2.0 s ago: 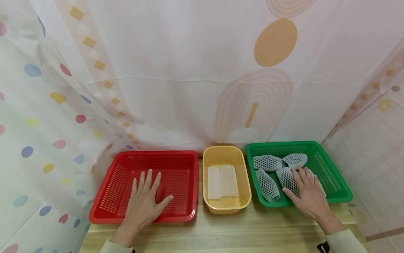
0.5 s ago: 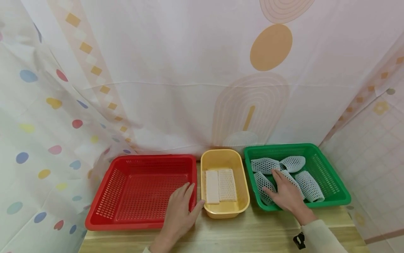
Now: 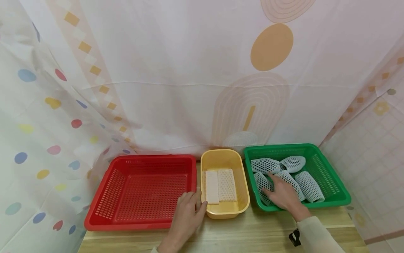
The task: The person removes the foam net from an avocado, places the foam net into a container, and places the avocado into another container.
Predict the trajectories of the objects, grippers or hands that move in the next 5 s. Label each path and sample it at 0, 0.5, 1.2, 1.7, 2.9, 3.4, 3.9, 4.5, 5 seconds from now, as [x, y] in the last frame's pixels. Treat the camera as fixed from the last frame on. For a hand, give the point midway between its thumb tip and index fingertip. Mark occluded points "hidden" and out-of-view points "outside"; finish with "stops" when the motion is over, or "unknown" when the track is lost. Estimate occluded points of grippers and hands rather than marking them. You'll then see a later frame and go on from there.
dark green avocado: [264, 188] [263, 185] [264, 186] [268, 180] [271, 181] [269, 187] [265, 197] [255, 216] [244, 230]
white foam net sleeve: [263, 186] [262, 185] [262, 185] [267, 180] [269, 182] [267, 186] [261, 196] [252, 213] [241, 228]
right hand: [255, 180] [253, 184] [253, 183] [258, 179] [260, 177] [256, 182] [250, 193] [241, 212] [233, 226]

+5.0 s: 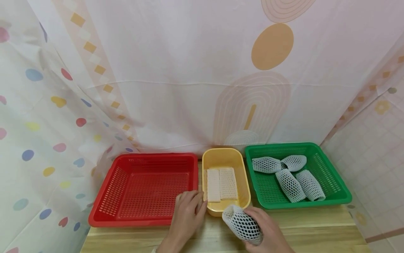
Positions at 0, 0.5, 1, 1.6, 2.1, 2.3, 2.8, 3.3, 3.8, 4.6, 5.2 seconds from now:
dark green avocado: [245, 226] [239, 233] [233, 237] [229, 238] [231, 239] [232, 240] [234, 237] [233, 236] [227, 236] [223, 238] [219, 238]
white foam net sleeve: [242, 224] [236, 232] [231, 237] [228, 238] [230, 239] stops
left hand: [197, 197] [200, 220] [201, 232] [201, 233] [204, 233] [204, 234] [206, 234] [209, 233] [212, 235] stops
right hand: [234, 224] [229, 231] [222, 236] [221, 235] [221, 235] [224, 234] [228, 233] stops

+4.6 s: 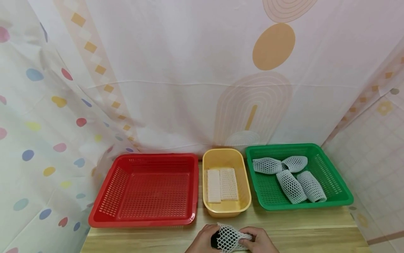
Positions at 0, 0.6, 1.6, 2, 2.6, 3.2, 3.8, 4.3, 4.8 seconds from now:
dark green avocado: [223, 239] [219, 239] [211, 238] [205, 232] [190, 214] [183, 199] [174, 192] [171, 191] [169, 190]
white foam net sleeve: [232, 238] [233, 238] [240, 236] [241, 226] [243, 199] [235, 181] [228, 171] [221, 181] [221, 184]
left hand: [214, 237] [212, 238] [208, 236] [200, 231] [184, 213] [178, 197] [169, 190] [166, 190] [163, 188]
right hand: [228, 236] [229, 233] [241, 230] [243, 221] [242, 197] [235, 180] [227, 173] [212, 181] [221, 176]

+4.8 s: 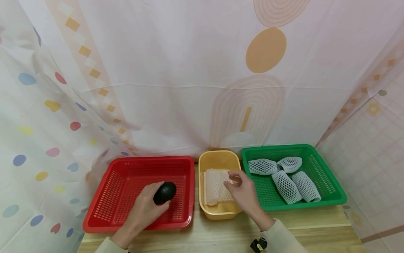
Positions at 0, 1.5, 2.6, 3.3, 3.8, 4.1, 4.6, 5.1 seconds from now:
dark green avocado: [165, 193] [153, 188] [148, 192] [146, 197] [156, 207] stops
dark green avocado: [287, 188] [283, 182] [282, 183] [287, 178] [288, 176] [288, 174] [287, 176] [281, 183]
white foam net sleeve: [287, 188] [281, 181] [281, 182] [286, 178] [287, 176] [287, 175] [285, 175] [278, 181]
left hand: [159, 191] [147, 189] [142, 194] [140, 193] [138, 191] [138, 188] [141, 184] [149, 187]
right hand: [217, 178] [269, 175] [273, 182] [277, 177] [278, 175] [278, 174] [275, 174] [269, 180]

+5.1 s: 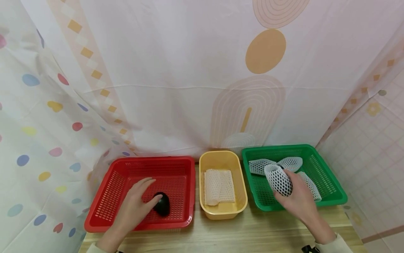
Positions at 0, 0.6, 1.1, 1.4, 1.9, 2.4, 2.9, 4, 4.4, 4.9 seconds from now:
dark green avocado: [281, 183] [273, 194] [264, 207] [257, 213] [248, 223] [239, 232] [233, 236] [229, 237] stops
white foam net sleeve: [278, 181] [270, 192] [261, 205] [255, 212] [246, 222] [237, 232] [230, 236] [227, 237] [230, 235] [230, 236]
left hand: [150, 187] [159, 196] [172, 208] [177, 215] [184, 224] [189, 225] [199, 234] [205, 236] [207, 233] [208, 236]
right hand: [269, 180] [260, 192] [252, 204] [247, 210] [239, 220] [229, 230] [223, 233] [217, 234] [223, 232] [226, 232]

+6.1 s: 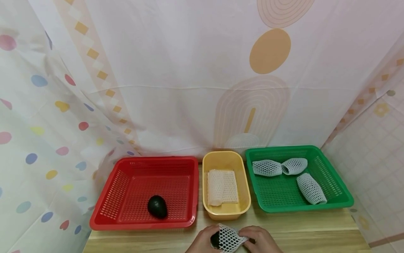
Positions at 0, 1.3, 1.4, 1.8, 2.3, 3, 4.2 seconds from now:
dark green avocado: [223, 240] [217, 240] [217, 240] [212, 242] [208, 243] [195, 235] [159, 204]
white foam net sleeve: [231, 239] [235, 239] [236, 239] [239, 237] [239, 238] [238, 231] [236, 186]
left hand: [213, 237] [211, 237] [210, 237] [207, 237] [203, 240] [191, 232] [155, 202]
right hand: [229, 236] [235, 235] [236, 235] [240, 234] [243, 235] [243, 233] [235, 191]

